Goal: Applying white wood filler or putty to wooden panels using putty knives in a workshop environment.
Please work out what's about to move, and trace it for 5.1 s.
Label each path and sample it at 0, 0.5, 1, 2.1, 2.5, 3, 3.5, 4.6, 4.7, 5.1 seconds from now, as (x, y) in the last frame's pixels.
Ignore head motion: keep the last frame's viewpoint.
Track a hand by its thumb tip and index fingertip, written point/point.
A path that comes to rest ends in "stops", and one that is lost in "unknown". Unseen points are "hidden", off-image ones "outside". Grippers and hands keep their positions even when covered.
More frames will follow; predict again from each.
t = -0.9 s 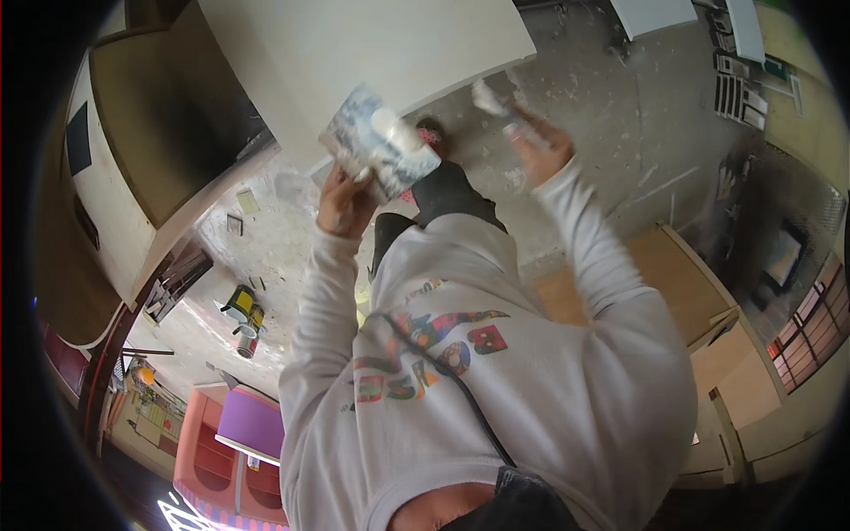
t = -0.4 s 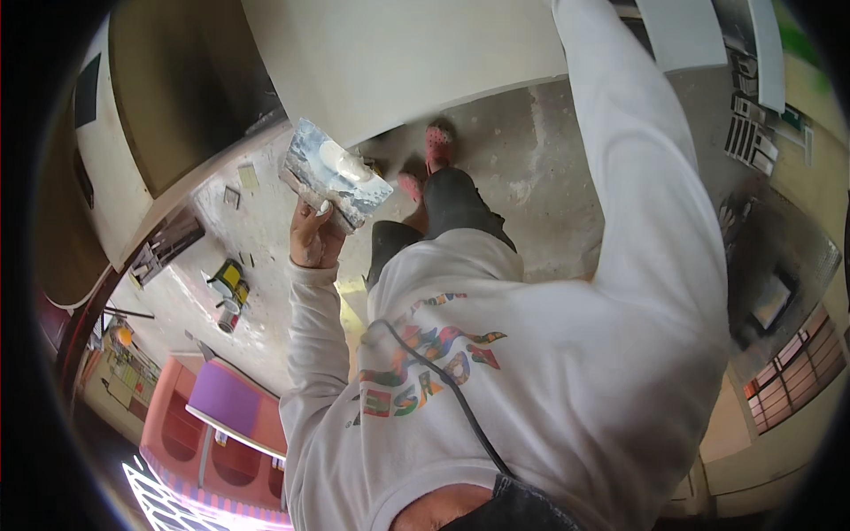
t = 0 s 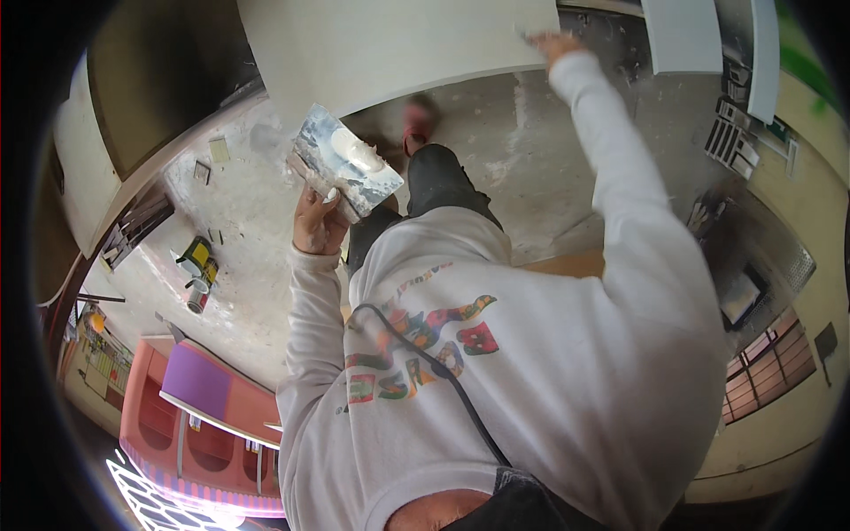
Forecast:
wide metal scraper blade with putty: (344, 165) (354, 185) (305, 248) (238, 258) (264, 260) (249, 261) (297, 289) (295, 229) (279, 209) (256, 190)
small putty knife: (534, 38) (560, 73) (374, 89) (323, 92) (326, 88) (317, 203) outside (258, 26) (236, 82) (310, 60)
left hand: (338, 189)/(340, 154) (340, 219)/(345, 188) (302, 274)/(303, 245) (246, 274)/(237, 259) (269, 278)/(261, 261) (256, 285)/(250, 260) (300, 302)/(293, 285) (300, 253)/(297, 232) (287, 232)/(283, 212) (262, 214)/(257, 192)
right hand: (564, 51)/(542, 36) (547, 82)/(557, 69) (369, 110)/(376, 86) (338, 101)/(333, 81) (335, 94)/(339, 80) (344, 194)/(318, 194) outside (252, 17)/(250, 19) (248, 68)/(233, 74) (334, 43)/(307, 54)

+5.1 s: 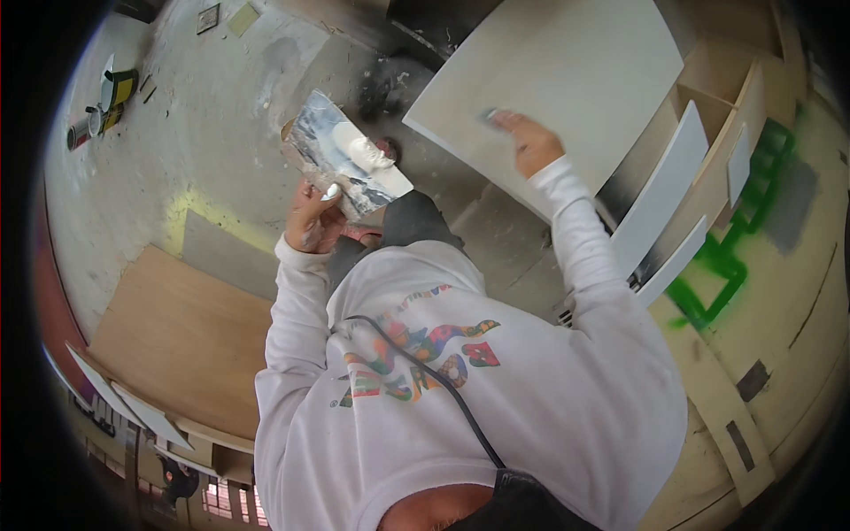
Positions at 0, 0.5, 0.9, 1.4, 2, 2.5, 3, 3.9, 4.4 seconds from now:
wide metal scraper blade with putty: (345, 157) (349, 146) (290, 219) (236, 379) (200, 347) (237, 282) (281, 281) (257, 297) (415, 108)
small putty knife: (494, 119) (404, 142) (389, 273) (278, 389) (229, 341) (313, 163) (319, 129) (256, 278) hidden
left hand: (334, 189)/(335, 155) (341, 191)/(343, 159) (289, 263)/(271, 232) (257, 397)/(228, 367) (218, 356)/(195, 343) (243, 297)/(235, 285) (283, 291)/(278, 282) (265, 308)/(263, 299) (216, 441)/(210, 447)
right hand: (522, 136)/(502, 117) (459, 161)/(429, 150) (425, 268)/(393, 278) (317, 383)/(294, 398) (254, 330)/(231, 348) (327, 168)/(315, 156) (317, 139)/(320, 130) (284, 294)/(279, 281) (411, 134)/(427, 118)

